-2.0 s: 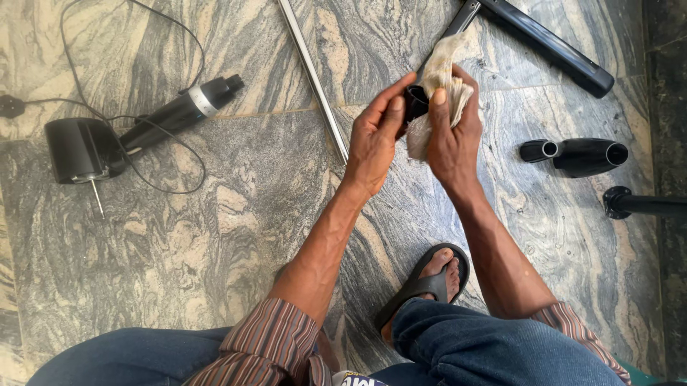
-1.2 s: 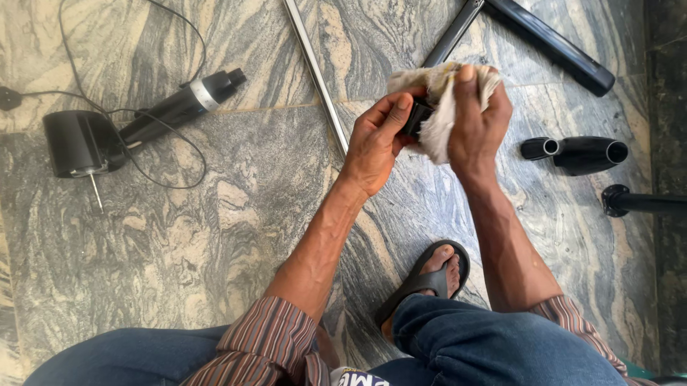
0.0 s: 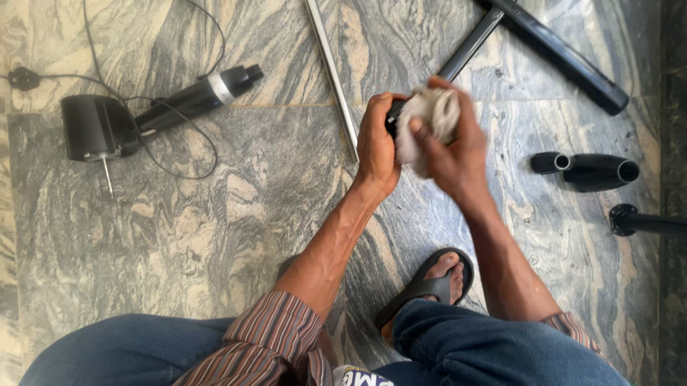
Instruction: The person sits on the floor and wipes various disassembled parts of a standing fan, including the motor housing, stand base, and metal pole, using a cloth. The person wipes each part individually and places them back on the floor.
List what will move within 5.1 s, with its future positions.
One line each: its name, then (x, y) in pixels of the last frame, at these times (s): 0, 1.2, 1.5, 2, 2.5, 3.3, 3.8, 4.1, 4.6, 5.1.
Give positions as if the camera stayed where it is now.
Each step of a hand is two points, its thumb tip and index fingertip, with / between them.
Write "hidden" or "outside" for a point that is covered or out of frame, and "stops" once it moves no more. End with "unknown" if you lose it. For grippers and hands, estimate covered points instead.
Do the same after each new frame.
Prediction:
small black ribbed locking collar: (395, 117) (410, 136) (418, 129) (423, 135) (402, 127) hidden hidden hidden (388, 121) (392, 129)
off-white cleaning cloth: (427, 123) (442, 120) (443, 120) (444, 120) (472, 110) (398, 138) (405, 131) (396, 135) (417, 127) (425, 129)
left hand: (381, 95)/(402, 97) (392, 104)/(419, 118) (398, 104)/(418, 115) (403, 106)/(417, 116) (390, 101)/(404, 107) (346, 110)/(387, 123) (351, 102)/(391, 116) (343, 111)/(384, 115) (364, 104)/(403, 115) (355, 105)/(393, 112)
right hand: (415, 116)/(434, 83) (435, 104)/(446, 89) (440, 108)/(448, 90) (437, 114)/(445, 92) (463, 99)/(477, 80) (398, 129)/(410, 102) (412, 128)/(428, 92) (406, 136)/(414, 104) (416, 127)/(429, 98) (405, 127)/(430, 96)

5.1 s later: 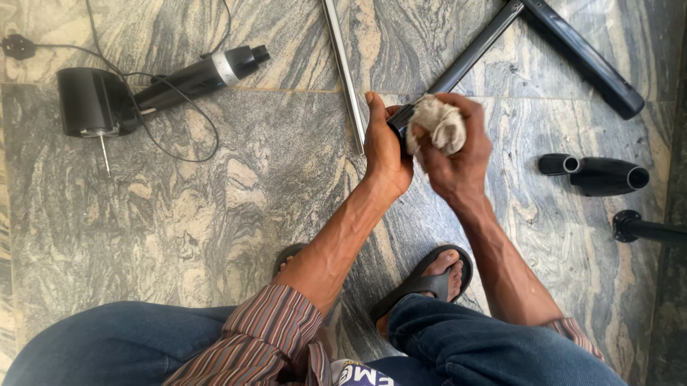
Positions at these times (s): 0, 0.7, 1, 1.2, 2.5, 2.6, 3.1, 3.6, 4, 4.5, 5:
small black ribbed locking collar: (401, 123) (399, 113) (406, 117) (404, 115) (411, 111) (414, 116) (415, 115) (432, 111) (429, 122) (445, 121) (450, 121)
off-white cleaning cloth: (437, 125) (461, 112) (454, 112) (451, 120) (424, 146) (423, 154) (433, 156) (449, 160) (438, 171) (446, 174) (447, 172)
left hand: (364, 97)/(403, 106) (368, 93)/(403, 107) (377, 94)/(407, 106) (374, 97)/(406, 109) (406, 85)/(413, 106) (415, 87)/(413, 112) (414, 88)/(428, 95) (432, 129)/(424, 77) (453, 136)/(442, 75) (451, 151)/(455, 98) (446, 148)/(456, 97)
right hand: (416, 122)/(443, 92) (433, 118)/(458, 85) (437, 109)/(461, 84) (430, 120)/(455, 84) (420, 160)/(425, 139) (420, 162)/(421, 138) (435, 157)/(444, 121) (452, 156)/(462, 118) (436, 163)/(456, 127) (453, 171)/(468, 127) (452, 166)/(476, 126)

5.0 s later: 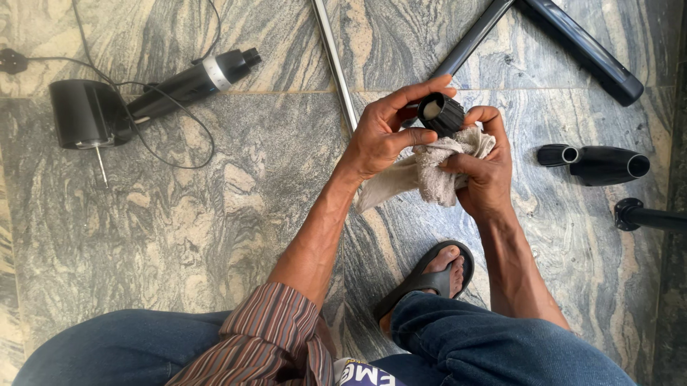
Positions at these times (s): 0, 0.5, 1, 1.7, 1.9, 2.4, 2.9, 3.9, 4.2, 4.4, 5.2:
small black ribbed locking collar: (441, 114) (409, 133) (396, 111) (535, 172) (555, 171) (519, 184) (472, 201) stops
off-white cleaning cloth: (440, 166) (419, 177) (464, 189) (563, 260) (577, 253) (451, 112) (411, 135) (393, 139) (393, 143) (416, 147) hidden
black fan motor housing with neck and cord: (142, 106) (142, 106) (142, 106) (142, 106) (142, 106) (142, 106) (142, 106) (116, 82) (121, 80) (99, 42) outside
left hand: (438, 142)/(445, 89) (425, 106)/(424, 70) (381, 90)/(400, 91) (529, 185)/(548, 156) (556, 182)/(562, 159) (444, 132)/(448, 117) (396, 169)/(404, 119) (115, 61)/(124, 90) (150, 67)/(122, 85) (161, 62)/(96, 62) unknown
right hand: (445, 160)/(467, 118) (420, 174)/(433, 132) (473, 190)/(464, 149) (594, 268)/(603, 235) (616, 254)/(622, 223) (498, 133)/(502, 121) (434, 127)/(386, 110) (416, 134)/(398, 113) (413, 142)/(398, 115) (432, 147)/(413, 107) unknown

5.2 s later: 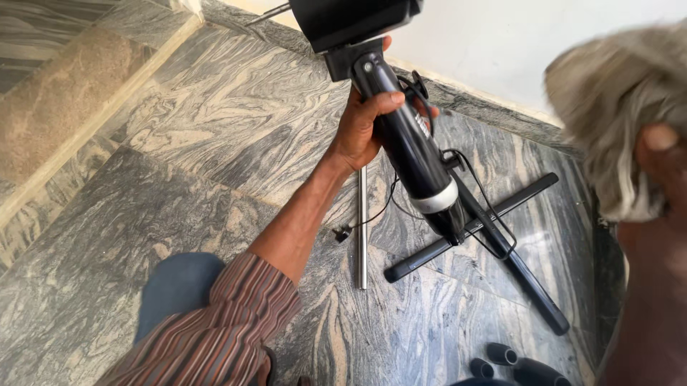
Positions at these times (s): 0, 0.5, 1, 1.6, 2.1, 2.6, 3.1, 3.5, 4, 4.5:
off-white cleaning cloth: (617, 113) (475, 169) (391, 159) (388, 206) (417, 172) (439, 165) (460, 231) (478, 246) (480, 229) (450, 200)
black fan motor housing with neck and cord: (378, 86) (393, 116) (389, 120) (381, 121) (403, 120) (427, 123) (447, 185) (467, 202) (462, 182) (421, 147)
left hand: (403, 101)/(389, 37) (408, 143)/(409, 100) (368, 129)/(418, 149) (374, 126)/(418, 143) (399, 139)/(436, 145) (414, 149)/(446, 158) (431, 196)/(455, 185) (439, 176)/(445, 161) (444, 174)/(464, 196) (433, 145)/(467, 157)
right hand: (628, 153)/(607, 137) (498, 159)/(501, 144) (366, 195)/(380, 158) (364, 228)/(371, 204) (400, 196)/(410, 165) (420, 190)/(455, 159) (457, 210)/(456, 212) (483, 230)/(474, 221) (480, 212)/(476, 210) (431, 198)/(458, 193)

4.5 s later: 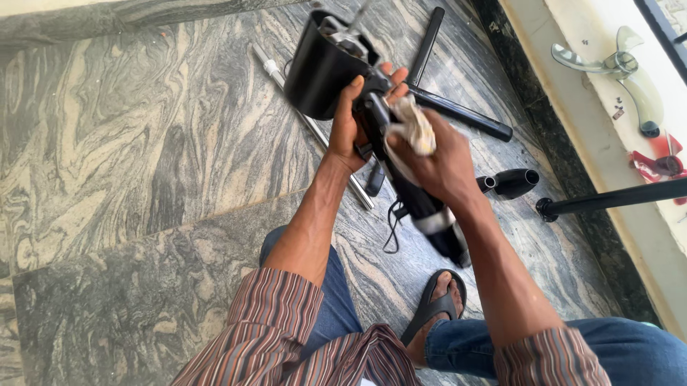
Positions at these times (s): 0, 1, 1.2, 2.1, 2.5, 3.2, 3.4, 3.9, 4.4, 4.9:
off-white cleaning cloth: (411, 131) (379, 126) (419, 146) (485, 133) (475, 108) (496, 119) (495, 126) (450, 109) (389, 103) (428, 80)
black fan motor housing with neck and cord: (370, 107) (354, 110) (357, 109) (324, 109) (314, 111) (322, 105) (326, 109) (344, 110) (359, 110) (376, 123)
left hand: (354, 81)/(388, 68) (352, 84)/(381, 80) (337, 85)/(359, 81) (289, 98)/(316, 87) (277, 102)/(306, 87) (287, 98)/(293, 73) (292, 95)/(301, 70) (315, 94)/(323, 70) (355, 104)/(387, 95) (391, 119)/(391, 122)
right hand: (395, 143)/(410, 116) (388, 165)/(400, 114) (394, 169)/(417, 131) (477, 117)/(472, 118) (489, 92)/(462, 87) (489, 106)/(483, 112) (485, 117)/(488, 115) (422, 133)/(427, 109) (371, 116)/(382, 94) (426, 57)/(438, 39)

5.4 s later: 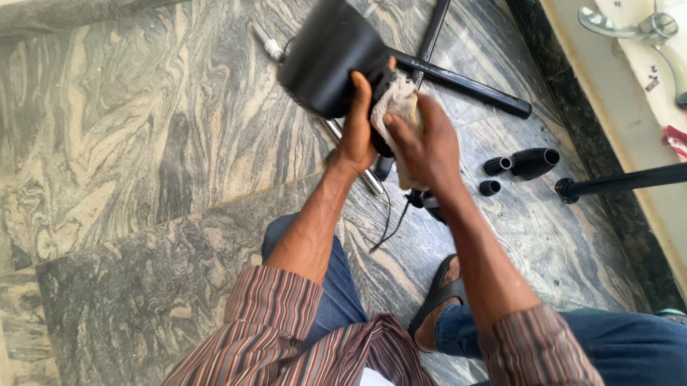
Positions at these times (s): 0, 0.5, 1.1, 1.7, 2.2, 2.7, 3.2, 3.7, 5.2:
off-white cleaning cloth: (399, 113) (415, 139) (417, 148) (445, 134) (395, 141) (400, 189) (421, 148) (408, 159) (438, 167)
black fan motor housing with neck and cord: (374, 96) (388, 101) (411, 110) (391, 110) (389, 98) (375, 114) (389, 117) (389, 105) (365, 102)
left hand: (354, 77)/(393, 62) (375, 91)/(404, 85) (405, 94)/(408, 114) (369, 88)/(412, 78) (385, 106)/(403, 88) (368, 108)/(393, 86) (375, 99)/(405, 86) (383, 78)/(392, 80) (320, 72)/(349, 82)
right hand: (388, 122)/(417, 92) (400, 112)/(406, 103) (412, 114)/(422, 112) (443, 104)/(448, 91) (406, 127)/(416, 105) (410, 165)/(415, 143) (415, 117)/(404, 108) (411, 104)/(418, 98) (434, 154)/(448, 140)

